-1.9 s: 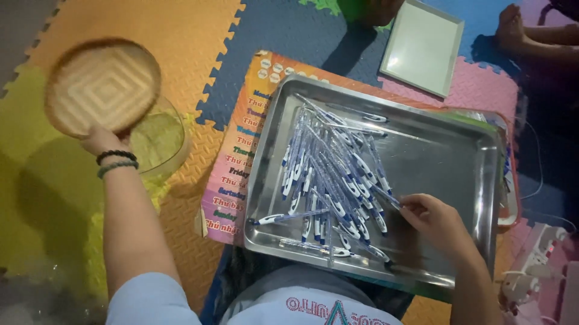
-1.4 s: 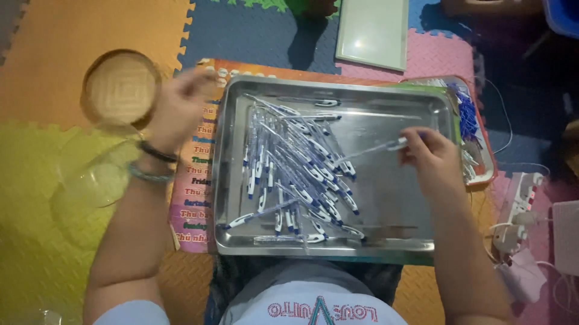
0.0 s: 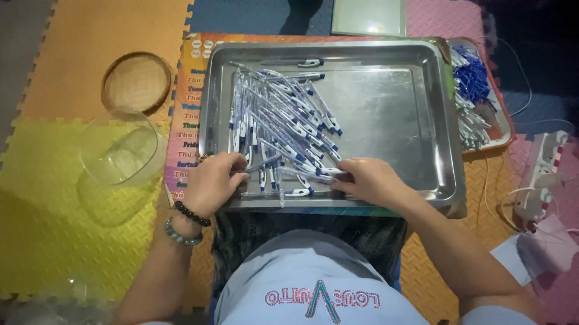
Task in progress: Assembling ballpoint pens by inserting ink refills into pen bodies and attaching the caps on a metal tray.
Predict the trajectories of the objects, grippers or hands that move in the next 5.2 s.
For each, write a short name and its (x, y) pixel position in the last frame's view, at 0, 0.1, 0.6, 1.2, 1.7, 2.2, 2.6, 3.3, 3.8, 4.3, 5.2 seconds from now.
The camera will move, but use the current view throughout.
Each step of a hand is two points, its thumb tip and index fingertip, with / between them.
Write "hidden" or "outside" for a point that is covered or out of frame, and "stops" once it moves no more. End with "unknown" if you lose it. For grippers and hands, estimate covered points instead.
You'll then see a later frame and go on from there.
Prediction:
pile of blue and white pens: (280, 126) (280, 126) (280, 126) (269, 127) (277, 134) stops
clear pen with white clip: (317, 169) (303, 164) hidden hidden hidden hidden hidden hidden hidden hidden hidden
clear pen with white clip: hidden hidden hidden (301, 193) (306, 137) (305, 107) (301, 106) (299, 114) (299, 114) (299, 114) (267, 84)
clear pen with white clip: hidden hidden hidden (317, 171) (331, 105) (367, 84) (352, 100) (346, 114) (345, 115) (343, 114) (306, 118)
left hand: (243, 177)/(244, 167) (242, 171)/(241, 162) (270, 212)/(263, 144) (277, 168)/(277, 140) (308, 134)/(311, 122) (309, 112)/(310, 84) (308, 113)/(307, 89) (303, 114)/(302, 89) (305, 116)/(301, 91) (306, 117)/(301, 92) (273, 94)/(258, 54)
right hand: (337, 184)/(341, 177) (320, 178)/(323, 169) (314, 116)/(325, 105) (326, 183)/(321, 169) (316, 127)/(327, 107) (365, 68)/(336, 84) (317, 95)/(324, 89) (308, 105)/(317, 101) (306, 108)/(316, 104) (304, 109)/(314, 105) (300, 150)/(307, 131)

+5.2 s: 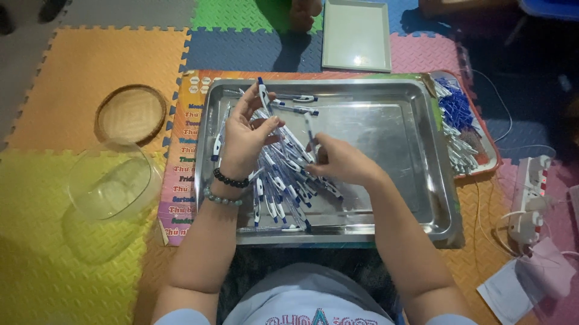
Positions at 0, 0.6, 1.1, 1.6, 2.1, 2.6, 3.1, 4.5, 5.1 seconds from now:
pile of blue and white pens: (279, 172) (279, 172) (279, 172) (279, 172) (275, 185) (286, 180) stops
clear pen with white clip: (269, 110) (312, 159) (311, 167) (248, 115) (253, 123) (285, 132) (302, 144) (287, 134) (285, 123)
left hand: (276, 119)/(258, 83) (313, 166)/(317, 133) (313, 173)/(321, 144) (253, 119)/(242, 86) (256, 125)/(244, 95) (289, 134)/(282, 102) (309, 142)/(305, 119) (299, 122)/(302, 122) (277, 111)/(293, 122)
right hand: (307, 169)/(312, 150) (323, 121)/(324, 130) (341, 107)/(332, 113) (282, 97)/(281, 90) (264, 138)/(264, 134) (357, 103)/(352, 93) (361, 106)/(362, 99) (314, 118)/(304, 118) (313, 122)/(309, 122)

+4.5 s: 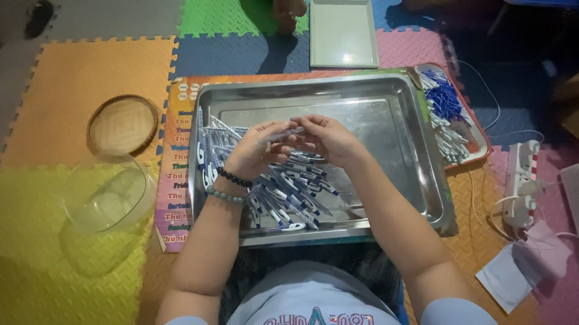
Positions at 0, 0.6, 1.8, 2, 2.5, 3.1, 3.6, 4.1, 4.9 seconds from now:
pile of blue and white pens: (271, 183) (271, 183) (271, 183) (271, 183) (271, 183) (271, 183) (271, 183) (271, 183) (261, 164)
clear pen with white clip: (279, 136) (277, 125) (263, 118) (262, 118) (263, 121) (259, 121) (258, 107) (252, 108) hidden
blue ink refill: hidden hidden (319, 113) (323, 112) (325, 112) (358, 97) (410, 83) hidden hidden
left hand: (289, 123)/(293, 124) (268, 114)/(284, 124) (259, 111)/(279, 113) (258, 111)/(278, 113) (262, 111)/(281, 114) (259, 108)/(265, 104) (263, 125)/(240, 98) (255, 119)/(254, 100) (253, 218)/(245, 191)
right hand: (305, 119)/(295, 120) (304, 123)/(301, 123) (309, 114)/(308, 110) (315, 110)/(313, 109) (308, 116)/(313, 111) (343, 102)/(352, 95) (399, 87)/(399, 89) (305, 136)/(303, 131) (299, 208)/(293, 176)

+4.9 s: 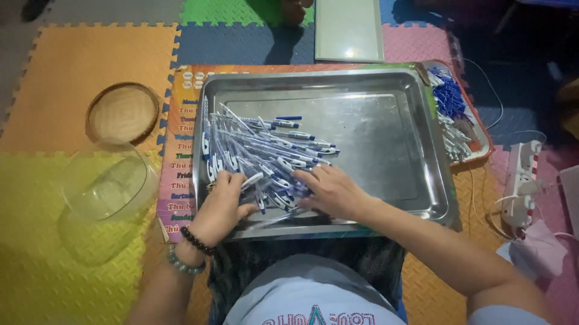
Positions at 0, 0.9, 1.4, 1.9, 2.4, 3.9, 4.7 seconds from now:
pile of blue and white pens: (262, 155) (255, 136) stops
clear pen with white clip: (249, 182) (257, 167) stops
clear pen with white clip: hidden (299, 187) (346, 162) (403, 135) (401, 129) (400, 134) (400, 134)
blue ink refill: hidden (385, 157) (401, 198) (384, 106) hidden (356, 94) (339, 112)
left hand: (253, 210)/(245, 182) (291, 206)/(297, 188) (326, 173)/(337, 157) (386, 135)/(393, 136) (387, 130)/(389, 130) (312, 128)/(307, 112) (303, 126)/(306, 108)
right hand: (299, 201)/(293, 168) (399, 163)/(398, 154) (406, 205)/(410, 197) (386, 110)/(393, 102) (416, 91)/(415, 84) (331, 105)/(334, 101) (312, 122)/(318, 118)

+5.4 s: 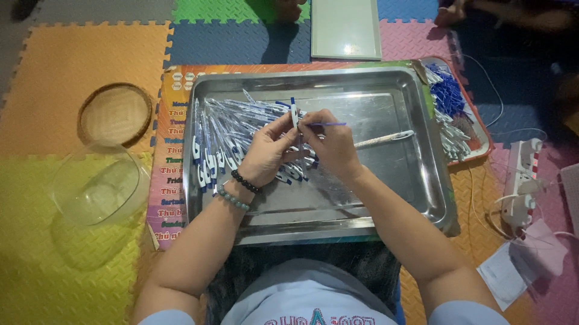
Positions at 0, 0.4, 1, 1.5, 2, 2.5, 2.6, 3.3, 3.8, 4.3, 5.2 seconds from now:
blue ink refill: (324, 125) (340, 127) (346, 118) (347, 110) (360, 104) (331, 92) (325, 91) (311, 102) stops
clear pen with white clip: (297, 134) (294, 133) (302, 148) (308, 162) (307, 167) (301, 159) (301, 159) (286, 150) (280, 144) (275, 139) (285, 171)
blue pen plunger cap: hidden hidden hidden hidden (329, 118) (304, 92) (293, 94) (290, 100) stops
blue ink refill: hidden hidden hidden hidden hidden hidden hidden hidden (315, 124) (329, 117) (428, 83)
left hand: (296, 129)/(296, 111) (295, 130)/(294, 112) (304, 144)/(305, 124) (309, 154)/(317, 136) (306, 159)/(316, 144) (301, 148)/(309, 133) (302, 149)/(308, 133) (293, 136)/(302, 128) (287, 130)/(290, 129) (281, 128)/(287, 127) (303, 145)/(307, 138)
right hand: (300, 126)/(304, 121) (312, 131)/(317, 129) (325, 124)/(327, 114) (317, 122)/(320, 131) (337, 103)/(327, 106) (311, 87)/(310, 86) (308, 86)/(312, 83) (316, 110)/(297, 120) (332, 109)/(317, 114) (331, 111)/(323, 114) (415, 83)/(411, 89)

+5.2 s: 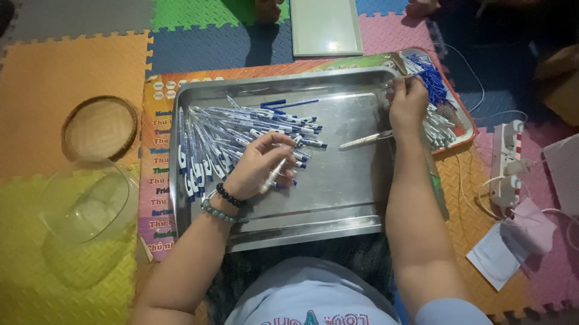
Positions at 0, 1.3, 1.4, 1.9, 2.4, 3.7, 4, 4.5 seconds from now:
clear pen with white clip: (218, 191) (218, 191) (218, 191) (234, 187) (282, 143) (281, 148) stops
clear pen with white clip: (273, 176) (303, 204) stops
blue ink refill: (412, 77) (403, 70) (398, 70) (346, 95) (313, 110) (321, 121) (319, 128) (317, 128)
left hand: (290, 149)/(294, 140) (254, 145)/(258, 134) (238, 148)/(237, 145) (238, 175)/(238, 168) (280, 144)/(281, 125) (283, 144)/(286, 126) stops
right hand: (399, 77)/(395, 84) (389, 77)/(390, 72) (384, 78)/(385, 80) (339, 100)/(339, 103) (303, 117)/(304, 116) (293, 131)/(297, 125) (290, 135)/(296, 130) (291, 136)/(298, 132)

